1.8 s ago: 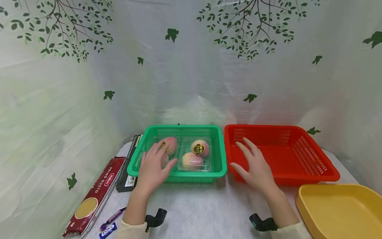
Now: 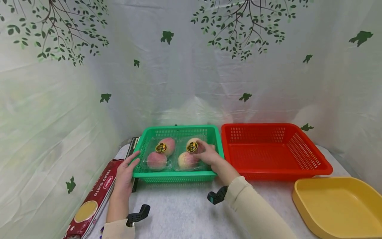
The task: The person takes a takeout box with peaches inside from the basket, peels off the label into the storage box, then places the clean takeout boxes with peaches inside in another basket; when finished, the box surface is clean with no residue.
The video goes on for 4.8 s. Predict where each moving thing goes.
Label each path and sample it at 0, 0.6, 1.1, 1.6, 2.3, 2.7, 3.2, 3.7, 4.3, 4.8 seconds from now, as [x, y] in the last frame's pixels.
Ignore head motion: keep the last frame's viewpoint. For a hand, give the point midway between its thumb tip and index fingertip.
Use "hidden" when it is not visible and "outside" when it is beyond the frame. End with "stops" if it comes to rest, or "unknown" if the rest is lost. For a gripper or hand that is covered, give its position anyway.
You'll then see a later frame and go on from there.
clear plastic box of yellowish peaches: [191, 154] [191, 153] [193, 153] [193, 153] [194, 148] [198, 147] [214, 157] [220, 179] [225, 210] [228, 211]
round black and gold label: [192, 147] [190, 146] [192, 147] [191, 146] [194, 138] [200, 136] [219, 146] [225, 167] [226, 200] [227, 201]
right hand: [189, 148] [188, 145] [192, 145] [194, 144] [199, 137] [207, 135] [226, 145] [232, 161] [230, 185] [230, 187]

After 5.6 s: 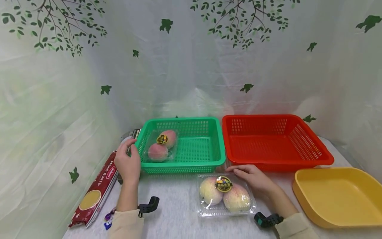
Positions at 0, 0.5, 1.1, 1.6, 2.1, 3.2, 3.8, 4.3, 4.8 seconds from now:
round black and gold label: [223, 184] [223, 184] [223, 184] [223, 184] [223, 184] [263, 164] [300, 165] [312, 180] [308, 186]
left hand: [129, 141] [189, 166] [200, 179] stops
right hand: [224, 171] [227, 177] [222, 180] [220, 179] [218, 178] [256, 159] [294, 164] [305, 177] [305, 184]

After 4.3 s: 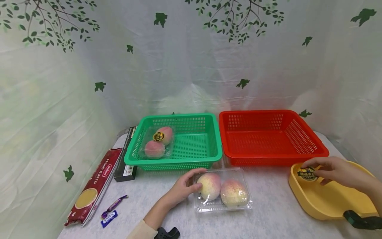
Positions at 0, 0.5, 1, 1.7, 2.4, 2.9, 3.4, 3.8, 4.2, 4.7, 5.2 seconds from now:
clear plastic box of yellowish peaches: [223, 190] [223, 190] [223, 190] [223, 190] [225, 192] [226, 196] [227, 200] [229, 200] [234, 204] [239, 197] [246, 165]
right hand: [301, 171] [301, 178] [298, 177] [298, 153] [297, 133] [301, 137] [301, 143] stops

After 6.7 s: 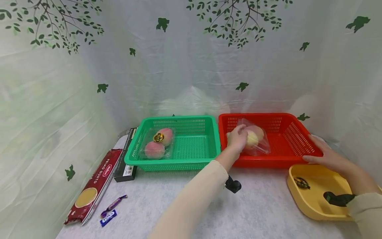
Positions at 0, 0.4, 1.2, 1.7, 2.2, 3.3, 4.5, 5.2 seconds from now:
clear plastic box of yellowish peaches: [252, 137] [258, 139] [270, 142] stops
left hand: [240, 128] [250, 133] [253, 145] [250, 138] [245, 133] [217, 151] [146, 140] [128, 142]
right hand: [300, 144] [300, 145] [300, 145] [300, 145] [300, 145] [297, 139] [216, 133] [181, 137]

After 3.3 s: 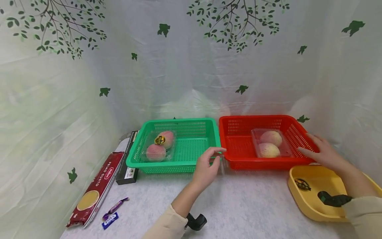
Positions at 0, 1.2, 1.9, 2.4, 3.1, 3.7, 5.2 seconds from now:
clear plastic box of pink peaches: [159, 145] [159, 145] [159, 145] [159, 145] [160, 145] [163, 146] [174, 145]
round black and gold label: [160, 140] [160, 140] [160, 140] [160, 140] [160, 140] [162, 140] [170, 139]
left hand: [217, 153] [147, 142] [130, 144] [129, 147] stops
right hand: [296, 141] [216, 135] [182, 139] [168, 140] [163, 146] [167, 145] [175, 137]

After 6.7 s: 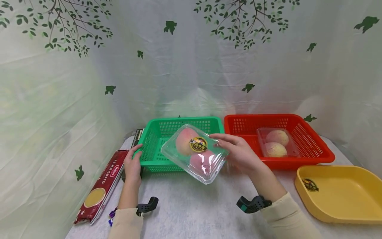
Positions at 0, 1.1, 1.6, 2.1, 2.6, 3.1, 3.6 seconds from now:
clear plastic box of pink peaches: [195, 153] [229, 196] [231, 194] stops
round black and gold label: [199, 144] [230, 190] [231, 187] [231, 184] stops
left hand: [135, 147] [135, 146] [134, 146] [135, 140] [179, 147] [201, 174] [205, 178]
right hand: [208, 139] [233, 172] [234, 172] [233, 170] [233, 175] [227, 177] [224, 180]

